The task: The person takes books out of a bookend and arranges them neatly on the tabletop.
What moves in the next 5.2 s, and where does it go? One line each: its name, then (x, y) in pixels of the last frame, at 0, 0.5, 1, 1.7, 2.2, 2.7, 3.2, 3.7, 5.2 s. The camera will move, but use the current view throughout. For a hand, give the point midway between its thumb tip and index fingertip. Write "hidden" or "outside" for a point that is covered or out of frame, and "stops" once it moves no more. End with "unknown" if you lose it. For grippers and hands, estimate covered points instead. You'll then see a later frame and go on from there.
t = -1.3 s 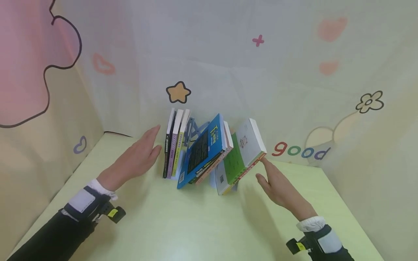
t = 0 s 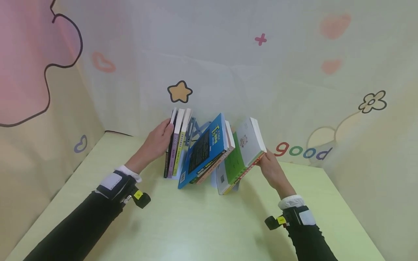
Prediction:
dark illustrated Sherlock Holmes book: (169, 143) (169, 143) (169, 143) (169, 143) (169, 143) (168, 147) (167, 152) (164, 157) (157, 189)
left hand: (178, 121) (180, 123) (179, 125) (178, 130) (176, 137) (175, 146) (172, 155) (167, 164) (152, 185)

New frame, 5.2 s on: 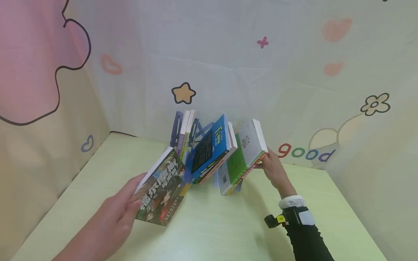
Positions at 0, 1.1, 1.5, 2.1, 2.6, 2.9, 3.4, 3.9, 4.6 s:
dark illustrated Sherlock Holmes book: (161, 188) (194, 210) (199, 212) (209, 222) (209, 225) (206, 227) (205, 231) (210, 230) (241, 227)
left hand: (156, 183) (181, 186) (185, 184) (198, 193) (199, 198) (198, 198) (194, 207) (188, 195) (171, 167)
right hand: (253, 145) (254, 156) (249, 173) (229, 200) (218, 210) (215, 216) (214, 221) (222, 219) (256, 205)

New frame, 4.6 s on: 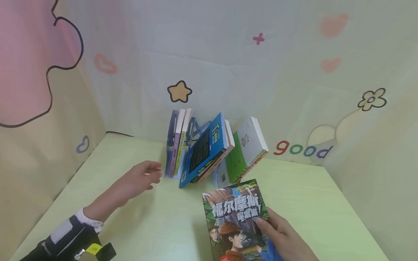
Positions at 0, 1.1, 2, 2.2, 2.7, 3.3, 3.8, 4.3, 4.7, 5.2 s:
dark illustrated Sherlock Holmes book: (240, 225) (267, 223) (271, 231) (271, 233) (267, 236) (268, 240) stops
left hand: (168, 167) (176, 129) (178, 133) stops
right hand: (254, 203) (283, 200) (287, 211) (285, 214) (281, 223) (282, 231) (285, 235) unknown

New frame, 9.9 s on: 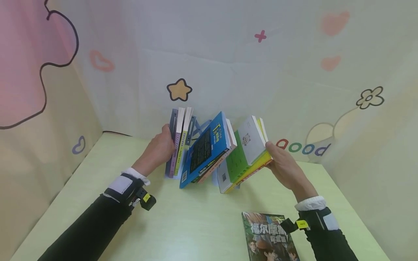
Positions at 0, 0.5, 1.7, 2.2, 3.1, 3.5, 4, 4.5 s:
yellow English workbook: (253, 167) (257, 166) (261, 177) (264, 182) (292, 203) (296, 212) (281, 218) (263, 217)
right hand: (259, 143) (261, 148) (270, 179) (271, 179) (309, 200) (315, 210) (302, 213) (281, 209)

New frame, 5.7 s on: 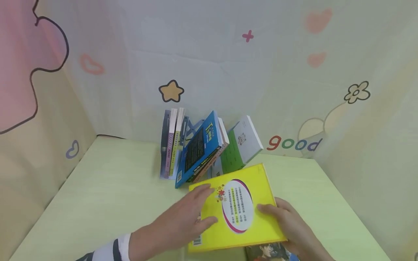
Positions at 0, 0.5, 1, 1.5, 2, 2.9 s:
yellow English workbook: (235, 209) (228, 210) (220, 208) (224, 201) (220, 193) (207, 197)
left hand: (218, 197) (235, 224) (230, 222) (219, 207) (214, 191) (201, 186)
right hand: (254, 196) (252, 198) (249, 193) (250, 181) (251, 182) (259, 181)

